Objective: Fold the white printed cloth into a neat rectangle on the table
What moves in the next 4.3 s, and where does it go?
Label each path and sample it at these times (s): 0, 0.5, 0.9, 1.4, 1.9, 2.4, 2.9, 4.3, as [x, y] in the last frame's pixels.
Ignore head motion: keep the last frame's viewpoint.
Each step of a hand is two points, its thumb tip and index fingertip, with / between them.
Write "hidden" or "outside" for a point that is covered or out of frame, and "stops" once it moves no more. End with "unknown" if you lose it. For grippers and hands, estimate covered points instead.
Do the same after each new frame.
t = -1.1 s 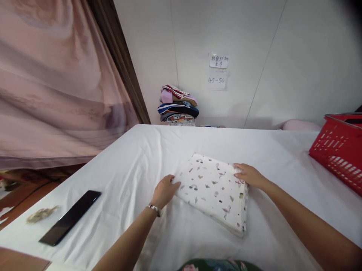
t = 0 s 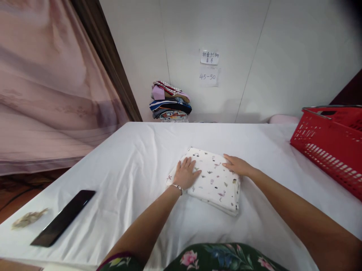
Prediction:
white printed cloth: [208, 179] [208, 178] [204, 169] [202, 165] [205, 167] [209, 171] [210, 172] [216, 174]
left hand: [199, 170]/[195, 161] [187, 158]/[181, 158] [196, 158]/[194, 154] [221, 204]/[219, 182] [216, 211]/[218, 189] [201, 205]/[208, 191] [188, 177]/[185, 174] [201, 176]/[201, 174]
right hand: [223, 164]/[222, 155] [228, 168]/[229, 166] [225, 160]/[226, 162] [228, 158]/[227, 163] [230, 161]/[228, 163] [233, 167]/[230, 163] [232, 167]/[231, 162] [220, 154]/[219, 153]

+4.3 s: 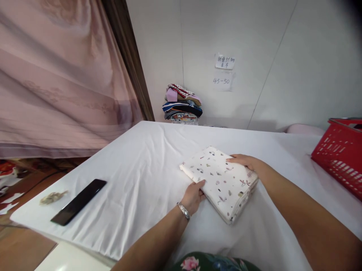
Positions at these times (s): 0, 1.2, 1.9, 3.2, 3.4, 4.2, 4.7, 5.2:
white printed cloth: [222, 181] [208, 161] [206, 159] [207, 159] [207, 159] [206, 161] [204, 161] [203, 161]
left hand: [205, 181]/[206, 178] [190, 148]/[187, 149] [201, 176]/[202, 176] [202, 179]/[202, 176] [201, 178]/[202, 177] [202, 181]/[202, 181] [210, 189]/[210, 175] [211, 191]/[209, 176]
right hand: [227, 161]/[227, 160] [227, 161]/[229, 159] [225, 173]/[221, 174] [225, 175]/[220, 175] [225, 174]/[220, 174] [224, 173]/[225, 180] [202, 166]/[199, 167] [182, 153]/[185, 147]

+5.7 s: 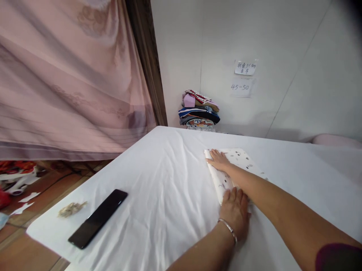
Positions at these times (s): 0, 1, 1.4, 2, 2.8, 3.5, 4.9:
white printed cloth: [234, 173] [235, 176] [239, 176] [238, 175] [247, 181] [250, 182] [249, 200]
left hand: [253, 214]/[247, 193] [252, 215]/[248, 195] [254, 216]/[247, 195] [222, 185]/[216, 176] [247, 200]/[234, 194] [247, 201]/[241, 194] [221, 169]/[211, 162]
right hand: [206, 159]/[209, 152] [233, 162]/[234, 156] [253, 172]/[257, 164] [259, 178]/[259, 181] [277, 184]/[273, 178] [257, 213]/[249, 191] [268, 174]/[264, 170]

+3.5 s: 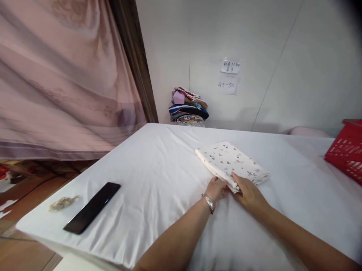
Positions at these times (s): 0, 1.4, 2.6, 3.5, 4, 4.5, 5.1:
white printed cloth: [231, 166] [231, 182] [228, 177] stops
left hand: [228, 181]/[224, 177] [208, 158]/[199, 153] [222, 183]/[217, 170] [225, 191]/[223, 178] [224, 191]/[223, 177] [224, 191]/[223, 177] [228, 201]/[224, 184]
right hand: [237, 190]/[231, 173] [247, 159]/[244, 157] [250, 195]/[246, 180] [254, 167]/[251, 163] [254, 167]/[257, 171] [254, 170]/[257, 173] [243, 187]/[236, 178]

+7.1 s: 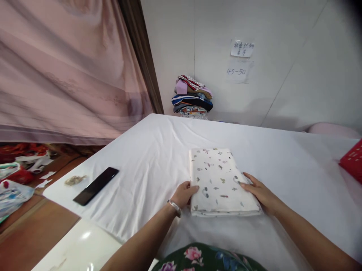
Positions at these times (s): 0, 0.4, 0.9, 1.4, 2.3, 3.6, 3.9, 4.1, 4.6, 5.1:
white printed cloth: [218, 181] [219, 181] [224, 184] [221, 184] [218, 189] [224, 187] [225, 185] [221, 186] stops
left hand: [201, 187]/[198, 188] [199, 175]/[198, 179] [209, 181]/[201, 168] [204, 198]/[201, 193] [194, 185]/[196, 191] [194, 162]/[195, 163] unknown
right hand: [241, 182]/[242, 174] [240, 172]/[244, 167] [239, 174]/[240, 168] [239, 175]/[242, 168] [200, 179]/[198, 172] [227, 171]/[227, 165] [221, 156]/[224, 150] [219, 154]/[222, 151] [218, 156]/[221, 150] [216, 162]/[218, 155]

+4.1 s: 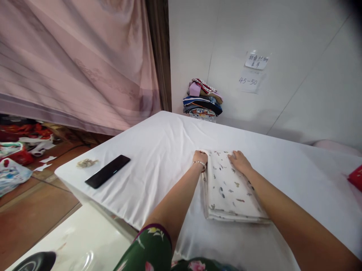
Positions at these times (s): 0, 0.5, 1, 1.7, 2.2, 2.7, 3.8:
left hand: [204, 154]/[202, 153] [202, 155]/[198, 152] [205, 160]/[198, 153] [207, 171]/[200, 165] [207, 178]/[203, 176] [206, 179]/[201, 174] [207, 176]/[202, 174]
right hand: [230, 155]/[232, 153] [229, 156]/[232, 152] [227, 162]/[229, 156] [218, 200]/[214, 184] [213, 224]/[208, 197] [217, 223]/[210, 204] [235, 206]/[229, 192]

